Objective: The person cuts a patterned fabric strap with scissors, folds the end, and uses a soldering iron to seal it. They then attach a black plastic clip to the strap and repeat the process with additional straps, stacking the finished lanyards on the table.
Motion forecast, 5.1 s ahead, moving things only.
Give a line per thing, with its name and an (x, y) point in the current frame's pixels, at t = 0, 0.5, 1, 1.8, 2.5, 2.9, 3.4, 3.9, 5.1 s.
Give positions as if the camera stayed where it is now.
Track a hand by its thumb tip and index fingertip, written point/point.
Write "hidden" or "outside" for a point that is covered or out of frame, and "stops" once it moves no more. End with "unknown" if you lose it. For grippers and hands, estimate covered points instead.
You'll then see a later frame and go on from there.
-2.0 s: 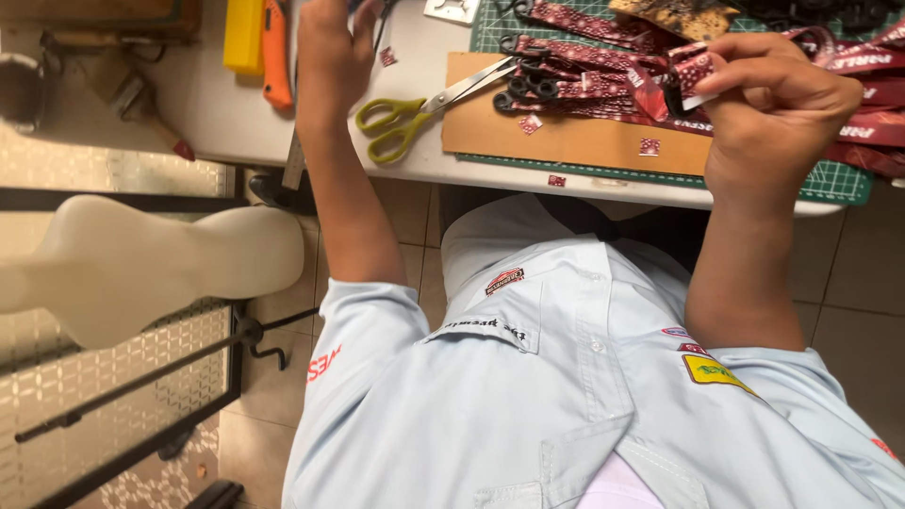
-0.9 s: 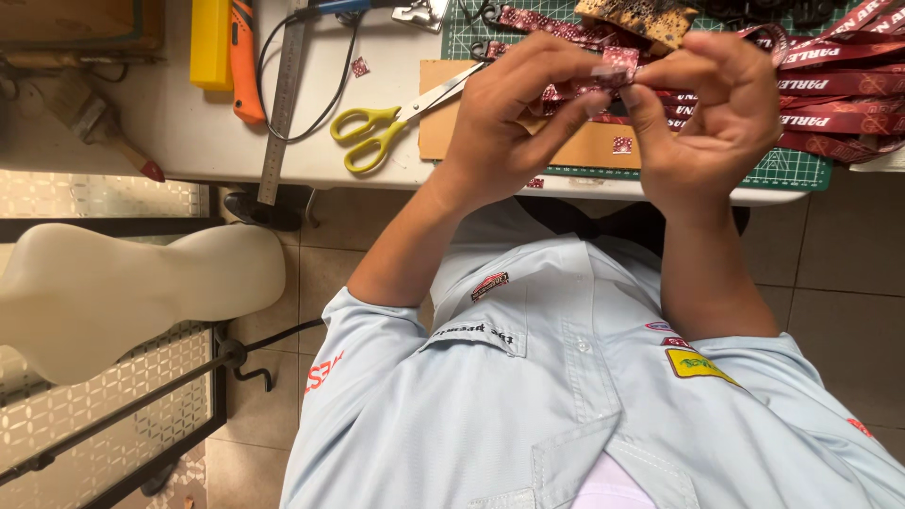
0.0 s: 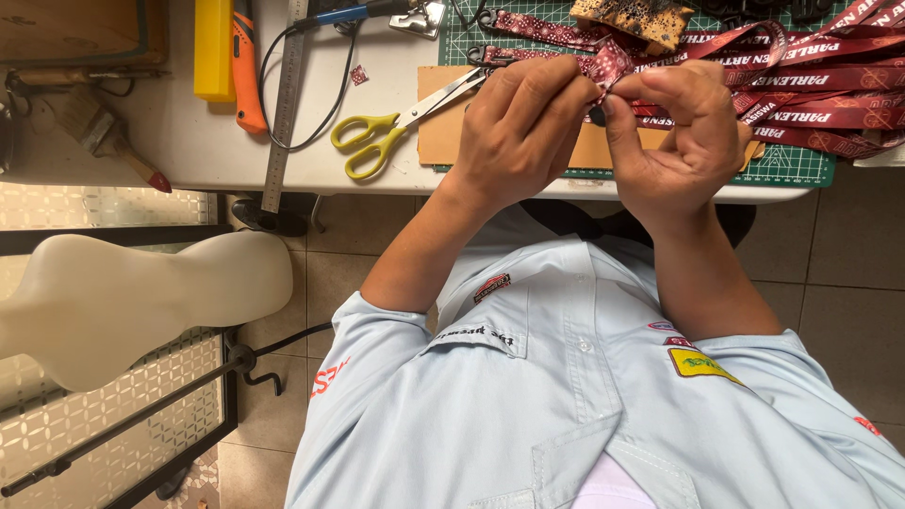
maroon patterned lanyard with black clip: (609, 66) (597, 66) (598, 70) (585, 76) (589, 97) (577, 117) (594, 114) (600, 94) (606, 97)
left hand: (581, 102)/(587, 75) (578, 103)/(579, 86) (578, 116)/(596, 84) (579, 114)/(582, 85) (580, 122)/(577, 100) (581, 146)/(589, 107) (586, 124)/(592, 98) (592, 140)/(611, 128) (585, 138)/(601, 123)
right hand: (609, 99)/(648, 74) (600, 107)/(654, 70) (611, 104)/(657, 87) (598, 111)/(640, 92) (592, 122)/(616, 98) (605, 116)/(637, 85) (606, 117)/(631, 84) (664, 75)/(641, 78) (650, 92)/(696, 41)

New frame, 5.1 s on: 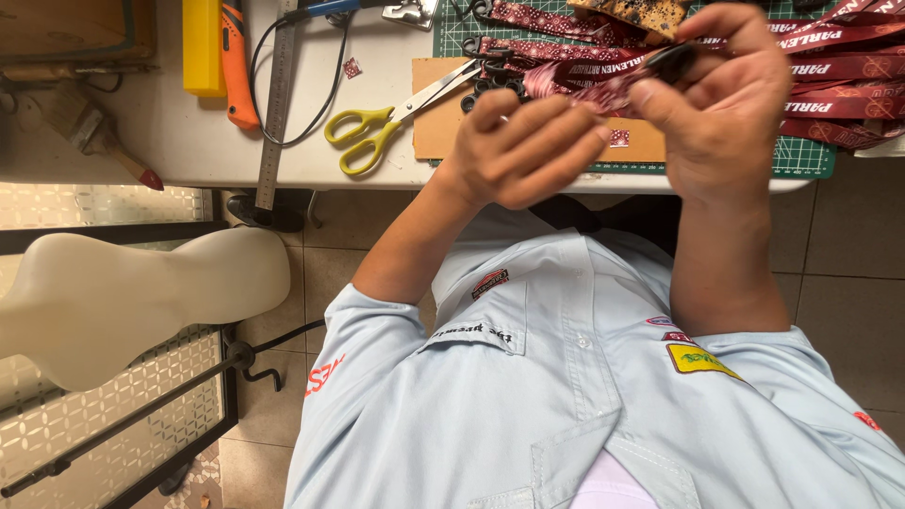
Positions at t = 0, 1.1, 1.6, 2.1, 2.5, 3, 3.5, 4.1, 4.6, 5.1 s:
maroon patterned lanyard with black clip: (601, 91) (594, 92) (599, 97) (593, 103) (594, 100) (595, 104) (601, 104) (601, 109) (599, 108) (602, 97)
left hand: (580, 132)/(597, 117) (607, 108)/(615, 62) (583, 89)/(593, 78) (577, 97)/(588, 84) (585, 97)/(587, 77) (603, 121)/(569, 103) (599, 115)/(565, 114) (597, 119)/(554, 119) (591, 113)/(553, 112) (583, 98)/(590, 85)
right hand: (646, 85)/(692, 32) (639, 81)/(661, 53) (596, 118)/(609, 74) (614, 113)/(612, 87) (607, 103)/(631, 68) (622, 105)/(660, 89) (626, 110)/(667, 91) (629, 112)/(660, 66) (619, 105)/(660, 44) (624, 82)/(632, 49)

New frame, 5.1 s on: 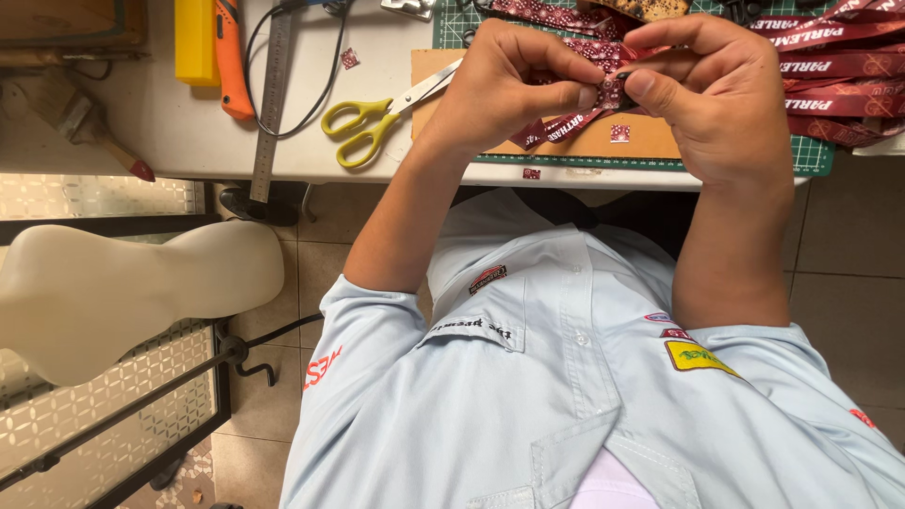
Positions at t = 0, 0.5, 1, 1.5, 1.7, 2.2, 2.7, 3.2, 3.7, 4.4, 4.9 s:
maroon patterned lanyard with black clip: (605, 93) (601, 101) (599, 103) (590, 60) (588, 81) (571, 116) (572, 109) (577, 40) (522, 64) (580, 47) (580, 9)
left hand: (587, 93)/(594, 81) (595, 92)/(606, 76) (590, 94)/(599, 84) (581, 42)/(573, 5) (590, 50)/(575, 9) (570, 83)/outside (558, 86)/(563, 63) (396, 19)/outside (483, 73)/(478, 45) (422, 32)/(417, 10) (380, 18)/outside
right hand: (628, 78)/(637, 45) (625, 73)/(664, 32) (620, 75)/(654, 36) (608, 62)/outside (607, 45)/outside (577, 85)/outside (570, 86)/(618, 22) (732, 56)/(717, 58) (547, 108)/(563, 58) (723, 62)/(739, 54) outside/(893, 43)

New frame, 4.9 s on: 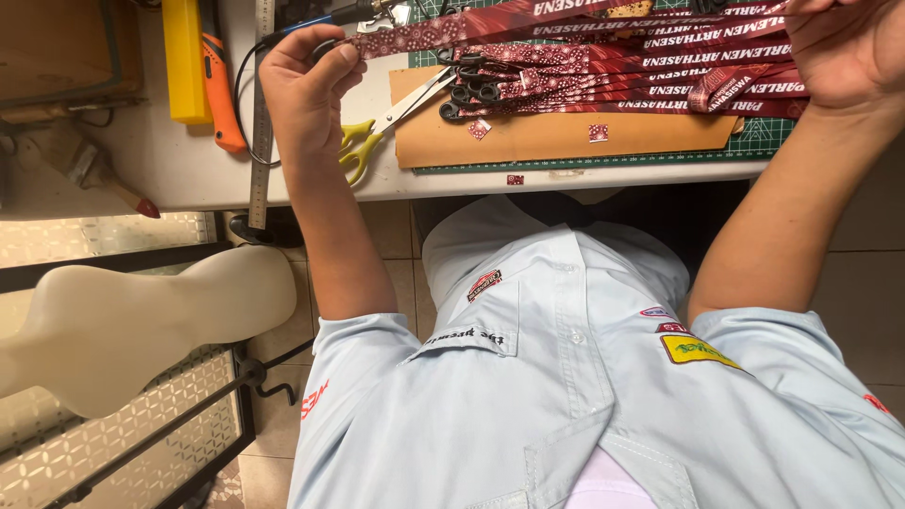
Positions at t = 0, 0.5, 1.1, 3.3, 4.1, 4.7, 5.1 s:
maroon patterned lanyard with black clip: (544, 17) (549, 25) (564, 81) (543, 69) (522, 118) (515, 134) (515, 135)
left hand: (349, 48)/(339, 32) (367, 54)/(358, 36) (451, 74)/(442, 41) unknown
right hand: outside/(868, 15) outside/(874, 3) (675, 67)/(703, 28) (653, 15)/(643, 13) (653, 16)/(630, 14) (652, 15)/(634, 15) (659, 1)/(632, 5)

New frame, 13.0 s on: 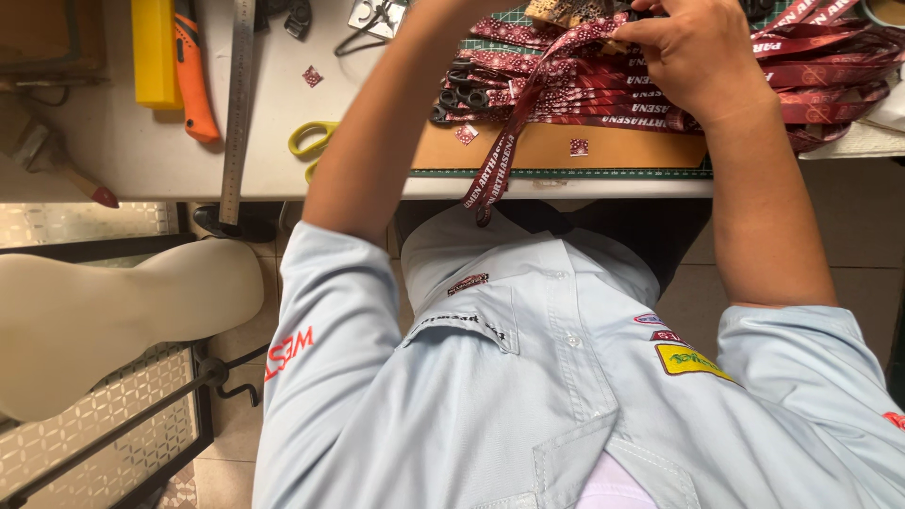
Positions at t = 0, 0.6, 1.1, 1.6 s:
maroon patterned lanyard with black clip: (534, 85) (523, 91) (524, 83) (496, 139)

